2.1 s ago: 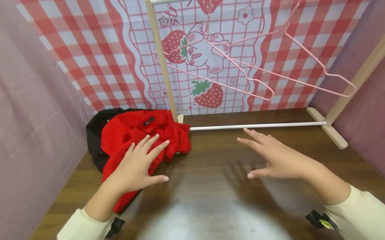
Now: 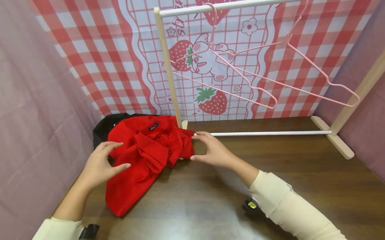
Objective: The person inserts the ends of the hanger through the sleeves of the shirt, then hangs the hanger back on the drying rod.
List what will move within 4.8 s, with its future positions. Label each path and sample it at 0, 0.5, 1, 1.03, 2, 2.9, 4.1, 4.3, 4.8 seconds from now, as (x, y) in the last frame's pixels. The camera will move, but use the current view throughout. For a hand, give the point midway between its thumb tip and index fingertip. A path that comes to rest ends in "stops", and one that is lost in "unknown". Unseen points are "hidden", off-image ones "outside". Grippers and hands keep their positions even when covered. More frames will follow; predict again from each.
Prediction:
red collared shirt: (147, 154) (147, 154) (145, 154) (145, 154) (141, 153) (141, 155) (176, 163) (187, 165) (210, 165)
left hand: (130, 154) (128, 146) (133, 150) (132, 150) (126, 153) (124, 148) (152, 153) (159, 153) (185, 158)
right hand: (195, 147) (187, 138) (186, 135) (185, 136) (185, 144) (189, 143) (228, 143) (236, 143) (259, 142)

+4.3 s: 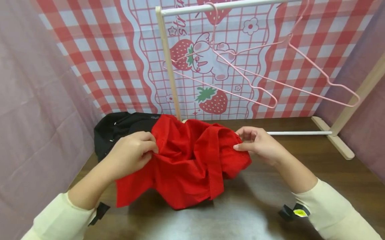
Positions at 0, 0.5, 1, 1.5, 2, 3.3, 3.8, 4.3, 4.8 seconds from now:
red collared shirt: (186, 161) (210, 164) (232, 165) (234, 159) (211, 155) (215, 157) (216, 156) (215, 156) (213, 149)
left hand: (159, 152) (185, 157) (210, 155) (190, 139) (170, 142) (196, 147) (219, 160) (208, 150) (186, 132)
right hand: (236, 143) (259, 142) (287, 141) (292, 133) (257, 135) (264, 145) (260, 149) (258, 150) (265, 137)

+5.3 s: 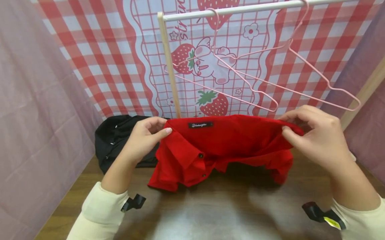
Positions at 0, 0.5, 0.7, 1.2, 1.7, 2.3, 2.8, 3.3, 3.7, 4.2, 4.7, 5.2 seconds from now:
red collared shirt: (220, 147) (216, 153) (215, 156) (217, 159) stops
pink wire hanger: (291, 70) (291, 70) (291, 70) (291, 70) (291, 70) (291, 70) (291, 70) (291, 70) (291, 70) (290, 71) (294, 64) (313, 62)
left hand: (175, 127) (166, 127) (166, 134) (171, 138) (176, 144) (168, 145) (170, 142) (168, 141) stops
right hand: (284, 123) (250, 132) (243, 137) (239, 142) (241, 144) (246, 149) (264, 143) (302, 116) (328, 79) (312, 64) (321, 60) (346, 62)

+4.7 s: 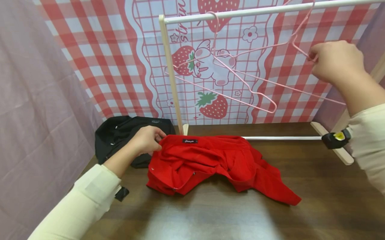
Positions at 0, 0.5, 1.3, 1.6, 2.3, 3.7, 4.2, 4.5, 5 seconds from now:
pink wire hanger: (292, 67) (311, 65) (302, 101) (297, 112) (293, 125) (254, 149) (230, 149) (216, 149) (205, 148)
left hand: (168, 143) (167, 143) (167, 144) (167, 144) (167, 145) (172, 140) (177, 138) (182, 137) (192, 139)
right hand: (318, 63) (342, 65) (336, 100) (330, 111) (326, 124) (285, 144) (257, 146) (244, 145) (232, 145)

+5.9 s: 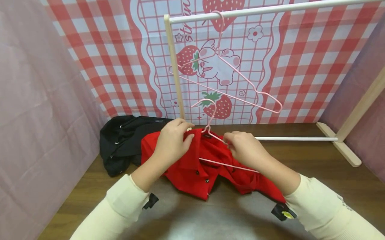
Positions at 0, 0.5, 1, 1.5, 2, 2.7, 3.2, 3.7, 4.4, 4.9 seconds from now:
pink wire hanger: (205, 147) (201, 148) (197, 147) (193, 147) (193, 147) (190, 143) (188, 141) (193, 146) (197, 144) (203, 147)
left hand: (198, 132) (197, 137) (193, 137) (190, 138) (191, 137) (188, 133) (184, 132) (190, 137) (190, 134) (198, 139)
right hand: (231, 144) (230, 145) (233, 144) (254, 149) (248, 145) (253, 147) (263, 136) (267, 137) (230, 166) (220, 167)

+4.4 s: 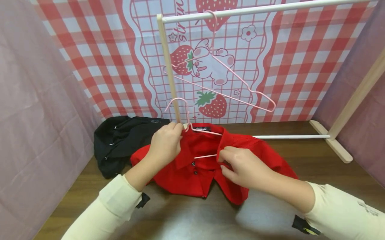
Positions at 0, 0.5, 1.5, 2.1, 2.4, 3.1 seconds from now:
red collared shirt: (212, 161) (212, 163) (215, 163) (217, 163) (218, 163) (220, 164)
pink wire hanger: (192, 143) (198, 147) (200, 148) (206, 143) (209, 143) (213, 144)
left hand: (185, 133) (193, 139) (194, 139) (184, 138) (187, 136) (190, 136)
right hand: (225, 165) (216, 166) (237, 145) (252, 139) (256, 146) (259, 148)

